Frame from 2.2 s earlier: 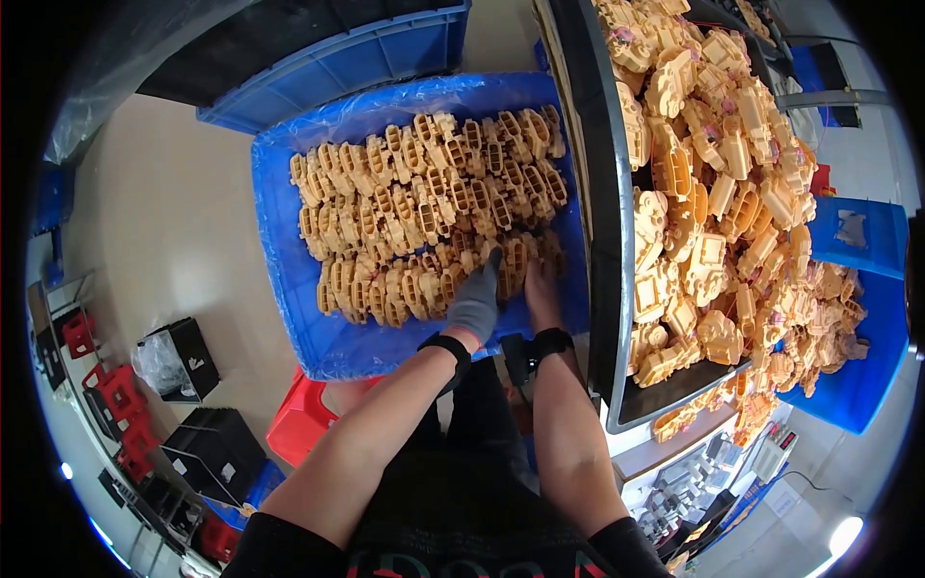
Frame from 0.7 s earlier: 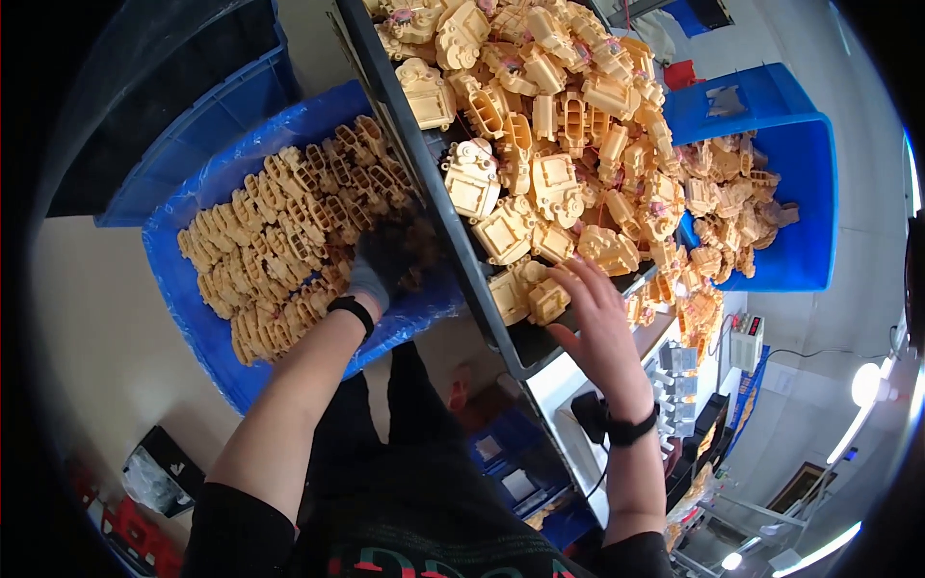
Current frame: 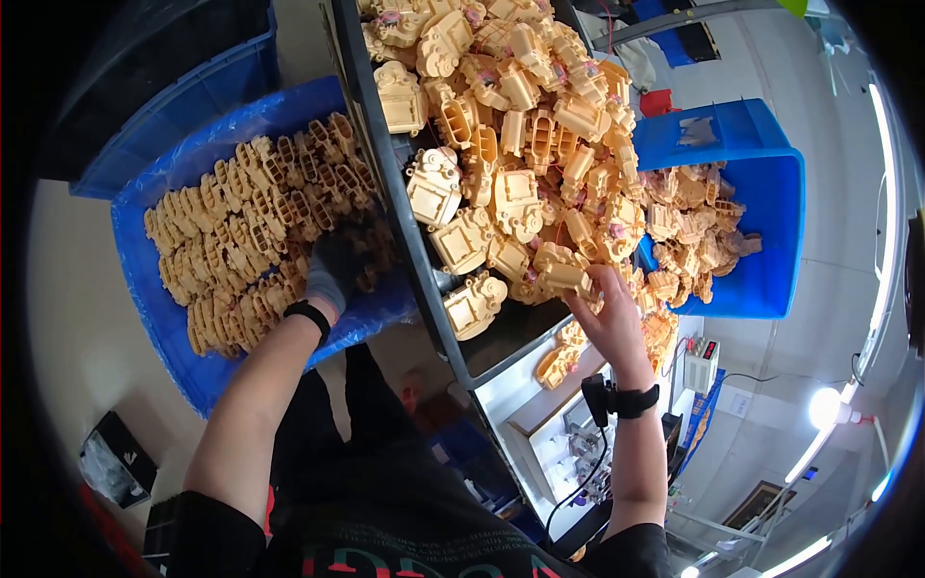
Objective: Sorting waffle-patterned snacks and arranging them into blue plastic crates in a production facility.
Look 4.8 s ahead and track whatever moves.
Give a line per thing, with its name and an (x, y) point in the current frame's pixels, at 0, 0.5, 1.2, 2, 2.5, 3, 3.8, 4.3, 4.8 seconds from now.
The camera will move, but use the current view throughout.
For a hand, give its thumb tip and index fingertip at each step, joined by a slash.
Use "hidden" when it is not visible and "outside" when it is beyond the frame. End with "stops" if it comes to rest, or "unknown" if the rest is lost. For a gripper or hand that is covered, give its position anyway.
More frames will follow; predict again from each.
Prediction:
beige plastic toy shells: (562, 272) (550, 277) (553, 278) (353, 354) (378, 250) (381, 238) (369, 238) (390, 249) (390, 249)
left hand: (363, 267)/(358, 247) (360, 260)/(357, 248) (363, 261)/(355, 245) (366, 258)/(359, 241) (364, 256)/(358, 244) (368, 262)/(358, 250) (371, 271)/(367, 253) (243, 339)/(240, 305) (254, 332)/(254, 299)
right hand: (571, 296)/(588, 276) (546, 300)/(581, 244) (549, 308)/(576, 260) (363, 384)/(360, 330) (381, 277)/(385, 239) (391, 259)/(399, 232) (386, 232)/(387, 226) (369, 292)/(370, 282) (298, 326)/(297, 319)

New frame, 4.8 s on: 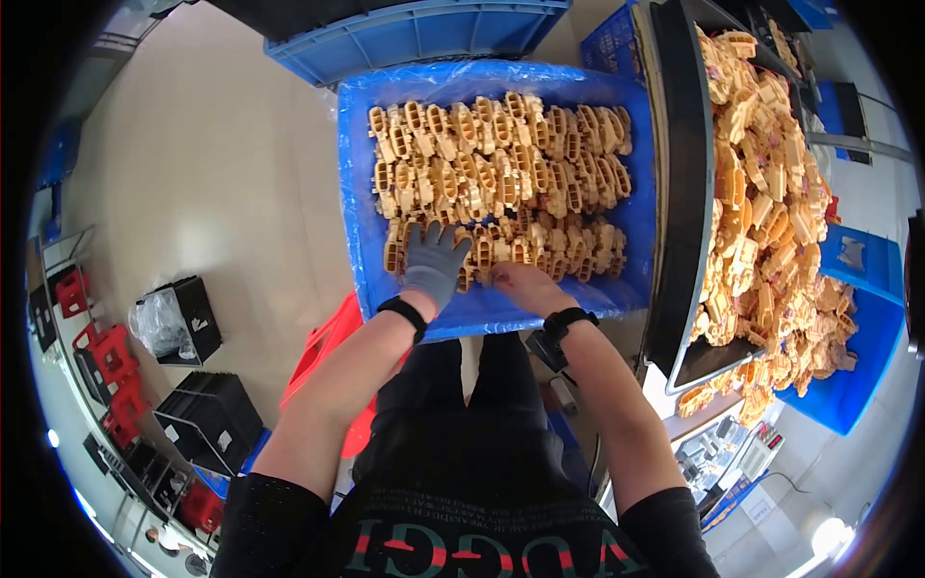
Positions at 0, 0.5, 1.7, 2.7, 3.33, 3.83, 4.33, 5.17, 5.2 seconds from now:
beige plastic toy shell: hidden hidden (812, 171) (751, 291) (722, 308) (693, 295) (651, 300) (660, 324) (659, 320)
beige toy shell with pink gear: hidden hidden (761, 279) (753, 296) (738, 307) (734, 392) (658, 369) (641, 362) (638, 358)
left hand: (453, 271)/(465, 240) (422, 274)/(437, 233) (774, 226)/(811, 189) (753, 328)/(756, 267) (691, 335)/(733, 303) (683, 329)/(677, 257) (640, 343)/(629, 287) (641, 386)/(645, 311) (637, 382)/(636, 307)
right hand: (503, 282)/(499, 275) (499, 274)/(497, 266) (759, 290)/(777, 283) (760, 317)/(754, 276) (739, 320)/(749, 270) (728, 406)/(751, 356) (688, 385)/(692, 349) (806, 216)/(827, 195) (796, 223)/(817, 197)

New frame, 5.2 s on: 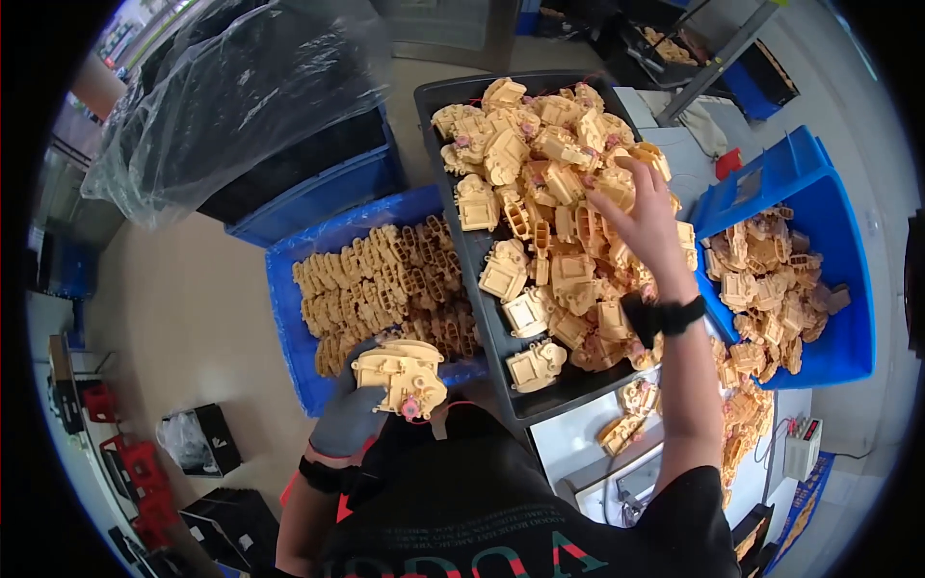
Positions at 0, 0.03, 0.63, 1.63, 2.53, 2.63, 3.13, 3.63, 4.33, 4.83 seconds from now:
beige plastic toy shell: (409, 350) (408, 347) (325, 325) (258, 322) (261, 315) (260, 312) (245, 315) (290, 378) (307, 270) (299, 262)
beige toy shell with pink gear: (399, 380) (397, 378) (331, 353) (265, 324) (267, 314) (266, 311) (252, 328) (294, 368) (322, 271) (318, 274)
beige toy shell with pink gear: (614, 188) (614, 194) (560, 236) (255, 328) (264, 334) (262, 334) (291, 392) (317, 359) (330, 256) (325, 255)
left hand: (401, 397)/(395, 343) (391, 393)/(388, 342) (319, 365)/(306, 322) (256, 331)/(262, 312) (263, 325)/(264, 304) (263, 327)/(260, 303) (255, 345)/(242, 309) (303, 391)/(285, 352) (313, 303)/(302, 278) (312, 291)/(301, 260)
right hand: (597, 196)/(622, 158) (607, 209)/(622, 167) (561, 262)/(578, 204) (252, 337)/(256, 311) (267, 326)/(272, 321) (267, 325)/(271, 320) (302, 354)/(300, 363) (345, 354)/(329, 364) (324, 256)/(344, 247) (325, 256)/(341, 250)

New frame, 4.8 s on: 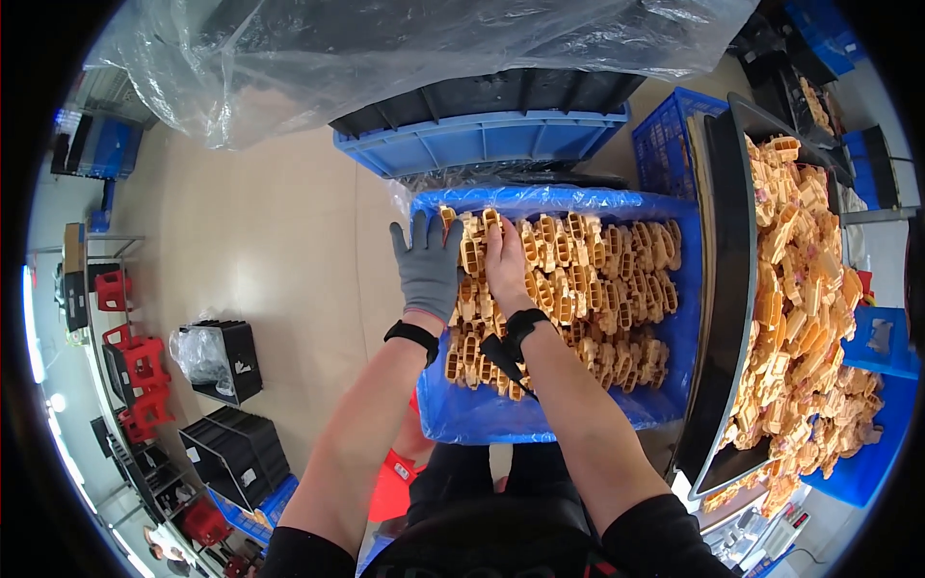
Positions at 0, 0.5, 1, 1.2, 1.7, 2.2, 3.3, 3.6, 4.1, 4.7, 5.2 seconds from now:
beige plastic toy shell: (449, 224) (447, 238) (446, 234) (447, 232) (448, 228) (468, 233) hidden hidden hidden hidden hidden
beige toy shell with pink gear: (491, 225) (491, 237) (490, 231) (488, 231) (489, 229) (503, 232) (499, 241) stops
beige plastic toy shell: hidden hidden hidden hidden hidden hidden (810, 266) (806, 284) (756, 380) (746, 407) (681, 433)
beige plastic toy shell: hidden hidden hidden hidden hidden hidden (839, 282) (840, 294) (823, 369) (762, 422) (729, 440)
left hand: (459, 268)/(456, 223) (446, 270)/(442, 232) (450, 267)/(443, 236) (450, 264)/(445, 233) (452, 269)/(449, 218) (465, 277)/(459, 217) (808, 275)/(815, 241) (804, 306)/(805, 265) (770, 364)/(762, 335) (763, 389)/(767, 385) (696, 389)/(707, 397)
right hand: (491, 226)/(502, 218) (464, 261)/(505, 216) (466, 243)/(504, 217) (465, 238)/(503, 213) (459, 237)/(505, 209) (469, 240)/(518, 211) (830, 299)/(846, 276) (835, 318)/(847, 310) (803, 415)/(824, 401) (778, 432)/(787, 388) (764, 448)/(759, 408)

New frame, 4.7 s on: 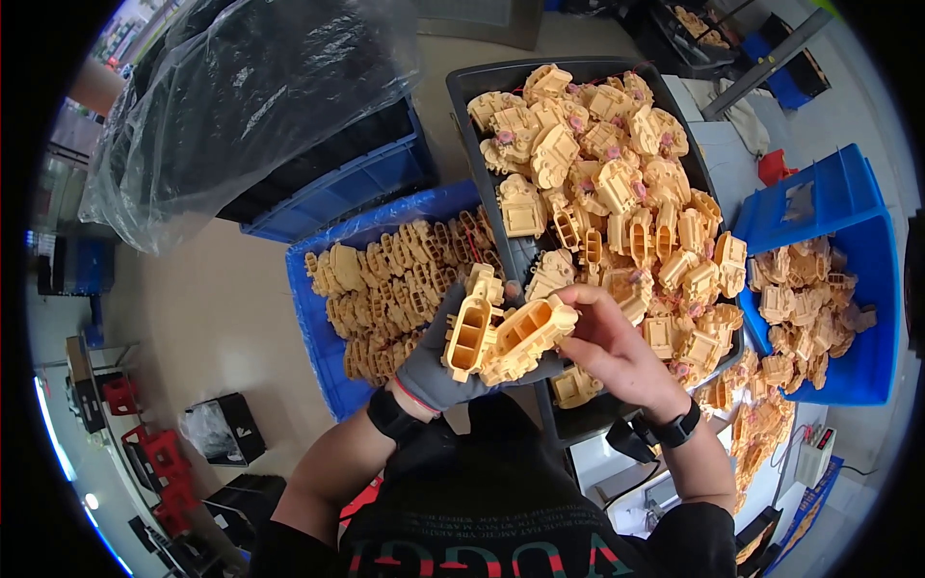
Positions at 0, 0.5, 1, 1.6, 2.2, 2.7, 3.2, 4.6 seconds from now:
beige plastic toy shell: (473, 325) (469, 370) (399, 375) (320, 397) (303, 422) (335, 412) (350, 329) (341, 312)
beige plastic toy shell: (526, 340) (520, 369) (439, 364) (345, 386) (320, 415) (349, 408) (365, 320) (356, 308)
beige plastic toy shell: (624, 293) (624, 293) (584, 295) (380, 395) (367, 441) (354, 410) (370, 318) (368, 306)
left hand: (471, 302)/(522, 301) (457, 325)/(505, 334) (380, 332)/(435, 329) (297, 367)/(332, 355) (284, 403)/(323, 390) (323, 396)/(350, 390) (341, 320)/(356, 315) (337, 319)/(357, 327)
right hand: (566, 348)/(559, 297) (552, 369)/(528, 327) (605, 312)/(597, 268) (387, 403)/(393, 347) (339, 390)/(370, 414) (354, 407)/(372, 398) (357, 331)/(390, 310) (351, 311)/(376, 297)

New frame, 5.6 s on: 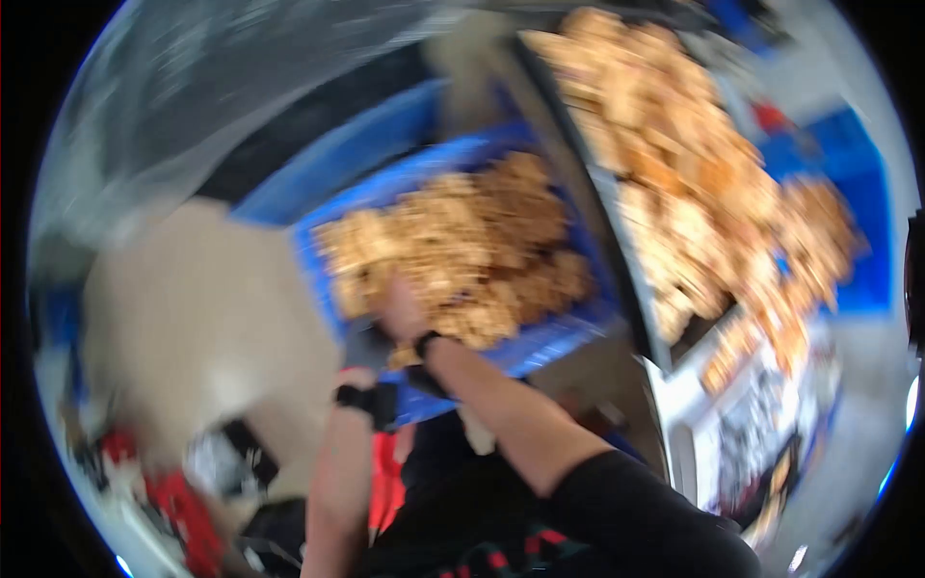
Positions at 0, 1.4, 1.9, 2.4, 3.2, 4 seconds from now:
beige plastic toy shell: hidden hidden hidden (668, 317) (663, 330) (505, 393)
left hand: (401, 321)/(406, 317) (616, 412)/(618, 412) (634, 440)/(638, 421) (622, 392)/(624, 368) (687, 299)/(685, 286) (466, 436)/(487, 392)
right hand: (383, 295)/(402, 274) (583, 495)/(584, 489) (588, 498)/(590, 490) (716, 424)/(721, 405) (709, 336)/(714, 279) (734, 197)/(725, 177)

